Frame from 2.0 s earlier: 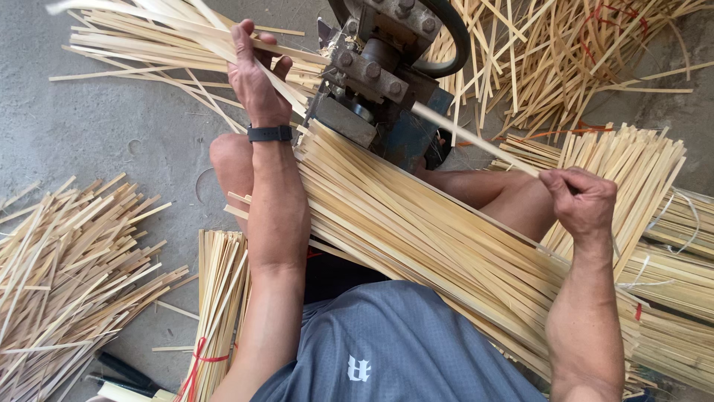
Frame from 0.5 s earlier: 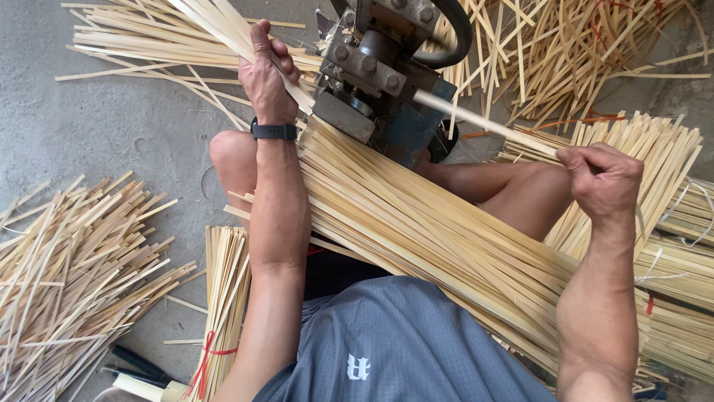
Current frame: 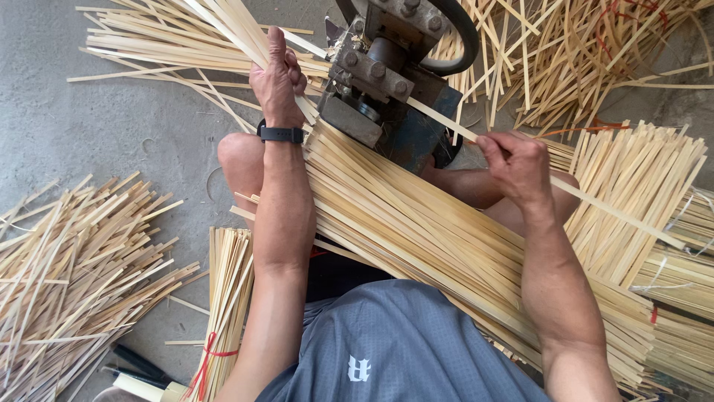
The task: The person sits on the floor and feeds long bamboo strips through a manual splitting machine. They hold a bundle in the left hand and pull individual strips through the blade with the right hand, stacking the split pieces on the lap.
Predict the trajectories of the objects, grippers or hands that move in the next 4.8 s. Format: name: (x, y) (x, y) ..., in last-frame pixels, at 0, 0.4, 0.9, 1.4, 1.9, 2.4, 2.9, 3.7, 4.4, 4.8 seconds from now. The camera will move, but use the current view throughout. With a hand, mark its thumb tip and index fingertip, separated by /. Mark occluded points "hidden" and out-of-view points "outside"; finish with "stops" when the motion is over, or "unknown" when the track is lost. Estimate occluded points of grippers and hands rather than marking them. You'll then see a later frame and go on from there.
fanned bunch of bamboo strips: (248, 39) (255, 41) (264, 44) (207, 46) (238, 41) (244, 39) (257, 41) stops
thin bamboo strip: (535, 173) (408, 100) (261, 29) hidden hidden hidden hidden hidden hidden hidden
thin bamboo strip: hidden hidden hidden (538, 221) (554, 199) (531, 175) (406, 99) hidden hidden hidden
left hand: (273, 32)/(281, 50) (278, 34)/(284, 49) (303, 37)/(292, 42) (235, 42)/(240, 45) (257, 37)/(264, 28) (275, 36)/(282, 37) (284, 34)/(290, 34) stops
right hand: (480, 138)/(481, 140) (493, 184)/(507, 171) (457, 212)/(459, 206) (486, 199)/(487, 193) (537, 196)/(535, 187) (484, 147)/(489, 144) (472, 173)/(473, 166) (567, 185)/(564, 178) (461, 185)/(461, 178) (481, 189)/(479, 184)

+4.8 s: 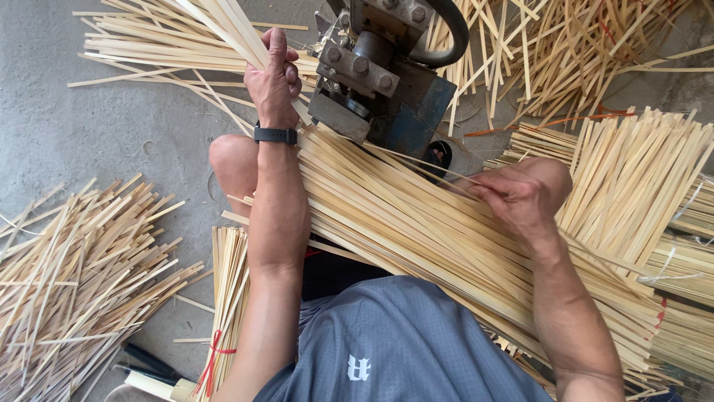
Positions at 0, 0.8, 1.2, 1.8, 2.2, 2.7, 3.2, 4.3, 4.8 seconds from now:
thin bamboo strip: (519, 203) (505, 209) (509, 215) (564, 42) hidden hidden hidden hidden hidden
thin bamboo strip: hidden hidden hidden hidden (495, 218) (486, 216) (492, 202) (473, 131) (324, 46)
thin bamboo strip: hidden hidden hidden hidden hidden hidden hidden (547, 186) (557, 206)
left hand: (276, 34)/(280, 33) (277, 35)/(281, 35) (279, 35)/(282, 32) (278, 38)/(278, 33) (285, 40)/(284, 35) (281, 40)/(281, 35) (272, 40)/(268, 32) (268, 33)/(266, 24) (276, 41)/(274, 31)
right hand: (476, 184)/(474, 179) (449, 176)/(444, 171) (455, 195)/(451, 188) (570, 51)/(571, 35) (439, 196)/(439, 190) (450, 209)/(453, 208) (465, 193)/(469, 184) (494, 148)/(498, 135) (499, 166)/(505, 159)

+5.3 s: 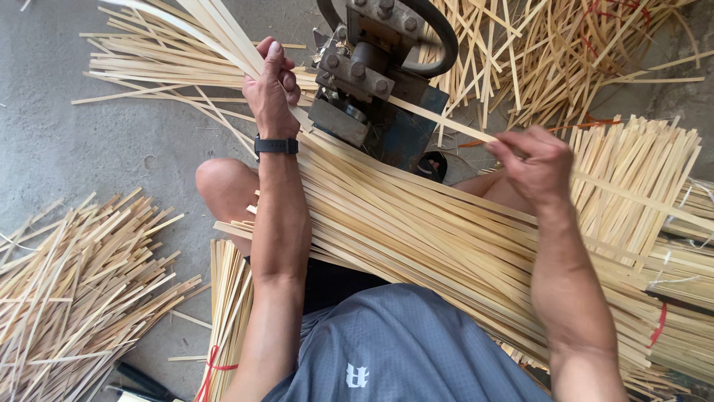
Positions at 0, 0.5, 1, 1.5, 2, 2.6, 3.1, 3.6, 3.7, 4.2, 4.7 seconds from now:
fanned bunch of bamboo strips: (234, 42) (229, 46) (230, 50) (236, 55) (243, 53) (245, 52) (241, 58) (234, 60) stops
thin bamboo strip: (547, 163) (571, 148) (554, 80) hidden hidden hidden hidden hidden hidden hidden hidden
thin bamboo strip: hidden hidden hidden hidden (507, 198) (544, 158) (515, 164) (405, 100) (405, 100) hidden hidden
thin bamboo strip: hidden hidden hidden hidden hidden (452, 184) (452, 184) (453, 188) (452, 186) (522, 154) (394, 101)
left hand: (274, 47)/(272, 39) (268, 51)/(269, 46) (272, 58)/(271, 52) (275, 59)/(273, 53) (278, 56)/(274, 48) (279, 54)/(278, 47) (272, 52)/(274, 58) (266, 53)/(269, 66) (269, 53)/(271, 65) (271, 52)/(271, 63) (268, 53)/(269, 58)
right hand: (488, 144)/(497, 139) (560, 151)/(563, 149) (577, 73)/(565, 76) (501, 109)/(513, 91) (464, 181)/(467, 175) (525, 154)/(541, 145) (477, 145)/(486, 137) (471, 175)/(476, 171) (455, 187)/(454, 178) (531, 156)/(537, 157) (470, 145)/(474, 134)

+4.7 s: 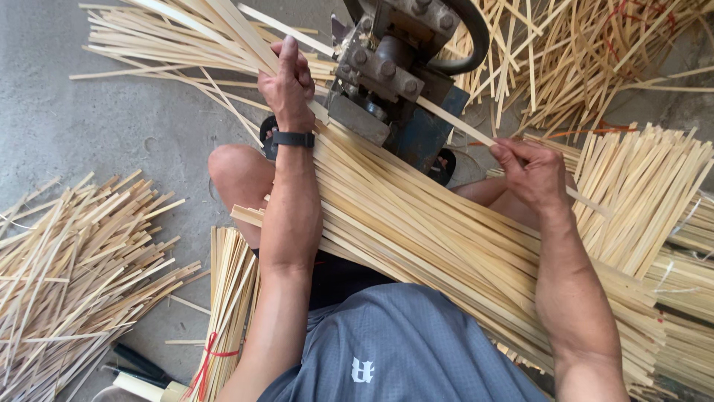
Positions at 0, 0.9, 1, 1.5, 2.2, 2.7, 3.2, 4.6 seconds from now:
fanned bunch of bamboo strips: (250, 40) (253, 43) (252, 42) (254, 39) (248, 30) (181, 40) (226, 27) (249, 36)
thin bamboo strip: hidden (547, 196) (582, 185) (542, 162) hidden hidden hidden hidden
thin bamboo strip: hidden hidden (528, 201) (528, 201) (545, 200) (572, 188) (484, 136) hidden
thin bamboo strip: hidden hidden hidden hidden hidden (525, 209) (525, 209) (416, 102)
left hand: (288, 41)/(287, 46) (290, 40)/(288, 44) (289, 40)/(288, 44) (293, 39)/(293, 42) (280, 33)/(287, 31) (214, 47)/(216, 25) (257, 30)/(270, 24) (278, 32)/(279, 28)
right hand: (491, 150)/(496, 138) (563, 192)/(565, 198) (599, 189)/(601, 195) (529, 154)/(536, 156) (520, 195)/(522, 188) (587, 193)/(591, 197) (519, 157)/(521, 154) (497, 163)/(499, 163)

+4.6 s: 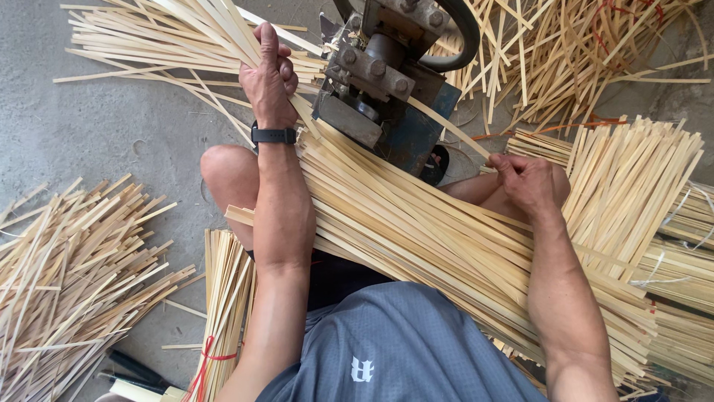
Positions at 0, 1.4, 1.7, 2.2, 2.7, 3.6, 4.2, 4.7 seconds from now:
thin bamboo strip: hidden (564, 174) (479, 139) (342, 63) hidden hidden hidden hidden
thin bamboo strip: hidden hidden hidden (493, 206) (567, 165) hidden hidden hidden
thin bamboo strip: hidden hidden hidden hidden hidden (502, 214) (548, 167) (416, 99)
left hand: (265, 31)/(267, 27) (266, 32)/(268, 27) (269, 32)/(271, 27) (273, 31)/(276, 25) (272, 32)/(275, 26) (275, 33)/(277, 26) (274, 33)/(276, 25) (279, 34)/(283, 25)
right hand: (491, 159)/(492, 159) (571, 172)/(575, 181) (498, 149)/(498, 149) (462, 193)/(464, 188) (563, 166)/(570, 165) (456, 194)/(455, 188) (492, 137)/(498, 129) (476, 165)/(476, 162)

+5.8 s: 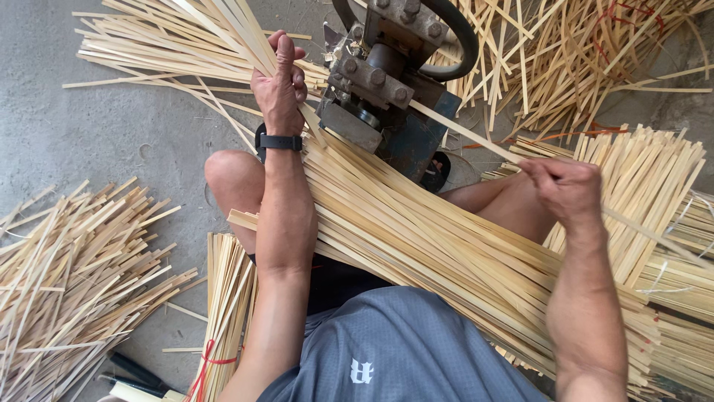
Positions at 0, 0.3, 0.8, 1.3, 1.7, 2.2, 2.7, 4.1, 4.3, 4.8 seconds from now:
fanned bunch of bamboo strips: (252, 40) (256, 39) (242, 32) (230, 39) (252, 36) stops
thin bamboo strip: (552, 181) (410, 107) hidden hidden hidden hidden hidden hidden hidden hidden
thin bamboo strip: hidden hidden (496, 219) (565, 178) (454, 135) (315, 57) hidden hidden hidden hidden
thin bamboo strip: hidden hidden hidden hidden hidden (504, 228) (528, 215) (507, 187) (560, 184) (579, 141)
left hand: (283, 41)/(284, 33) (286, 39)/(288, 29) (267, 30)/(278, 25) (255, 39)/(268, 42) (286, 44)/(291, 41) (289, 40)/(296, 42) stops
right hand: (527, 160)/(526, 162) (497, 170)/(499, 175) (476, 209)/(477, 207) (570, 179)/(577, 177) (492, 163)/(493, 156) (462, 209)/(462, 202) (492, 197)/(490, 193) (514, 201)/(515, 194) (559, 186)/(565, 185) (592, 140)/(600, 143)

